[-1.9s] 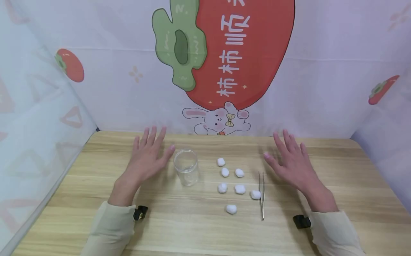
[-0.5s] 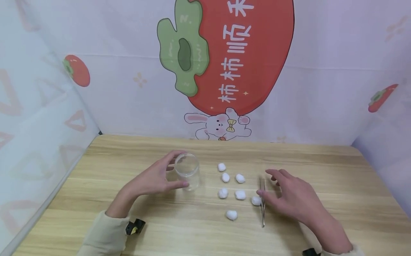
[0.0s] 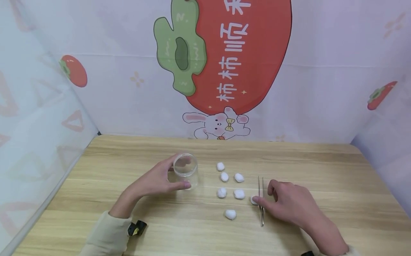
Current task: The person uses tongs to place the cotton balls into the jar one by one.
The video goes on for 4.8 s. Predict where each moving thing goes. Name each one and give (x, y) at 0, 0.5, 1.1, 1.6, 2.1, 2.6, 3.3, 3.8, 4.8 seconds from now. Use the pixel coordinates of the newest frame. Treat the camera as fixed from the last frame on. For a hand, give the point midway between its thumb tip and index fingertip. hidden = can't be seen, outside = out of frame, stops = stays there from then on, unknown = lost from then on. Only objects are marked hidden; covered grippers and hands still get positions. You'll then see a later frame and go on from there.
metal tweezers: (261, 201) (262, 201) (261, 197) (262, 194) (266, 191) (269, 185) (269, 186) (265, 192) (261, 194)
right hand: (263, 200) (262, 206) (270, 210) (266, 201) (270, 198) (273, 190) (268, 190) (264, 196) (260, 199)

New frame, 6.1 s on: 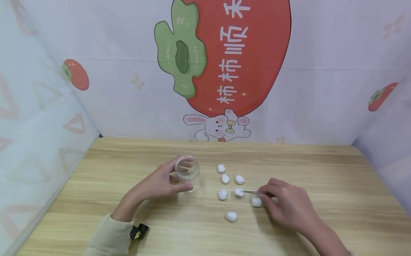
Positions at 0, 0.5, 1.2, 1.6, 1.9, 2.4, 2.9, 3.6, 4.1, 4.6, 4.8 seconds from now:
metal tweezers: (262, 193) (258, 185) (255, 178) (247, 170) (244, 166) (233, 162) (231, 160) (221, 163) (221, 164) (218, 166) (218, 167)
white cotton ball: (239, 192) (235, 184) (230, 175) (223, 168) (219, 162) (209, 159) (206, 158) (196, 162) (195, 162) (194, 163) (193, 165)
right hand: (260, 198) (256, 190) (253, 182) (245, 174) (242, 170) (232, 165) (228, 164) (221, 166) (219, 167) (216, 169) (216, 170)

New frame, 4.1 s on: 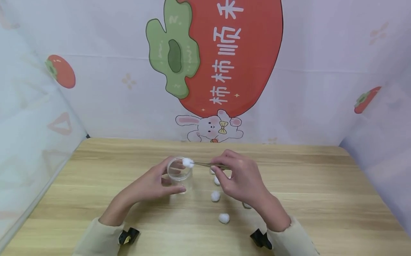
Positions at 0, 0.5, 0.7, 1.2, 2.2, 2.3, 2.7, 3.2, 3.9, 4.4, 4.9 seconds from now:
metal tweezers: (213, 165) (211, 167) (211, 168) (208, 168) (222, 174) (223, 177) (229, 184) (231, 190) (236, 193) stops
white cotton ball: (187, 163) (186, 165) (185, 166) (183, 190) stops
right hand: (211, 168) (209, 170) (208, 171) (207, 172) (221, 177) (223, 179) (229, 187) (231, 193) (236, 196) (234, 199) (232, 199)

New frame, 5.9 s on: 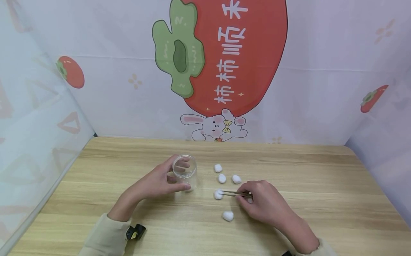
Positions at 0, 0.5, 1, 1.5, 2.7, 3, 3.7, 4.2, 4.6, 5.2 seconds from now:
metal tweezers: (240, 194) (239, 194) (239, 193) (238, 191) (234, 174) (234, 169) (225, 166) (219, 163) (217, 164) (215, 165)
white cotton ball: (218, 194) (218, 194) (218, 194) (217, 193) (211, 173) (210, 167) (201, 164) (195, 162) (193, 163) (192, 165)
right hand: (237, 199) (237, 199) (237, 198) (237, 196) (235, 179) (234, 174) (224, 170) (219, 168) (216, 168) (213, 169)

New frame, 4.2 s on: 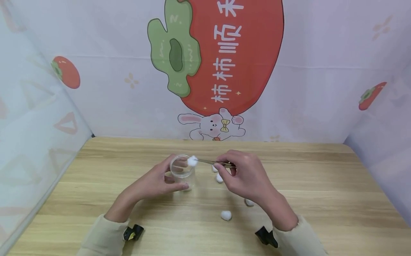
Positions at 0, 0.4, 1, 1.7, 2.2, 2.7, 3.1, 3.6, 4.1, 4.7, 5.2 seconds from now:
metal tweezers: (216, 163) (214, 163) (212, 165) (210, 165) (208, 166) (221, 168) (236, 180) (245, 195) (246, 209) (248, 218) (247, 218)
white cotton ball: (192, 161) (190, 163) (189, 165) (189, 166) (190, 181) hidden hidden hidden hidden hidden hidden
right hand: (216, 167) (213, 168) (210, 169) (209, 170) (209, 171) (220, 173) (237, 184) (245, 199) (246, 215) (249, 223) (247, 223)

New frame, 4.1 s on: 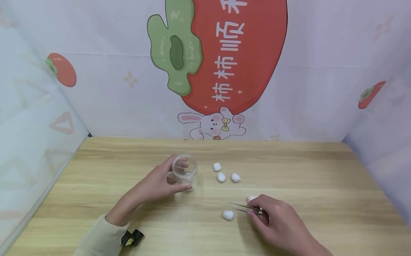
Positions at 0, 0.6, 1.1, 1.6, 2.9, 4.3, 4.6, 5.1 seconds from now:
metal tweezers: (249, 209) (251, 218) (250, 218) (250, 213) (250, 200) (246, 189) stops
white cotton ball: (228, 215) (228, 215) (228, 216) (227, 212) (228, 198) (222, 188) (223, 187) (223, 184)
right hand: (249, 215) (252, 222) (250, 223) (248, 218) (251, 205) (246, 194) stops

